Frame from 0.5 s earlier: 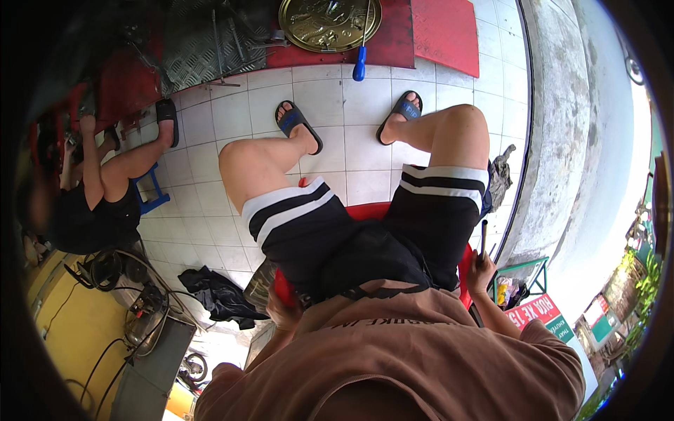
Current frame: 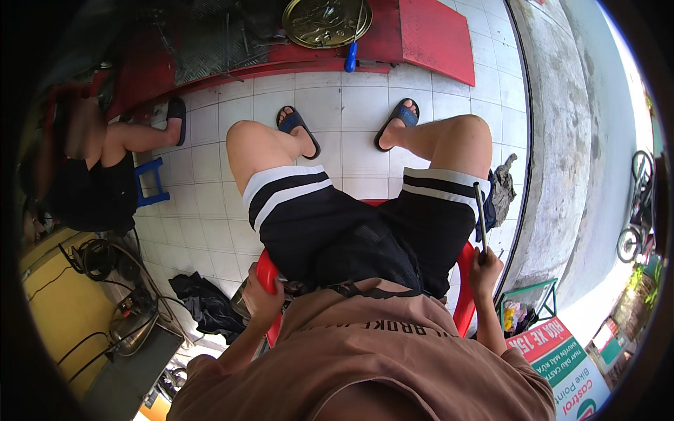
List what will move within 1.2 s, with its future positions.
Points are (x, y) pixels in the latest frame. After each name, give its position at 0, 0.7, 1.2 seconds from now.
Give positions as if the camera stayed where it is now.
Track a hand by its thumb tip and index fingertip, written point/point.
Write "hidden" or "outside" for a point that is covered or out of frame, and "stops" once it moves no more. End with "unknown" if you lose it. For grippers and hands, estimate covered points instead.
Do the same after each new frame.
metal T-handle socket wrench: (481, 223) (506, 163) (510, 153)
left hand: (275, 279)/(256, 262) (366, 192)/(361, 185) (376, 204)/(358, 192)
right hand: (479, 248)/(483, 261) (502, 196)/(504, 209) (504, 186)/(505, 196)

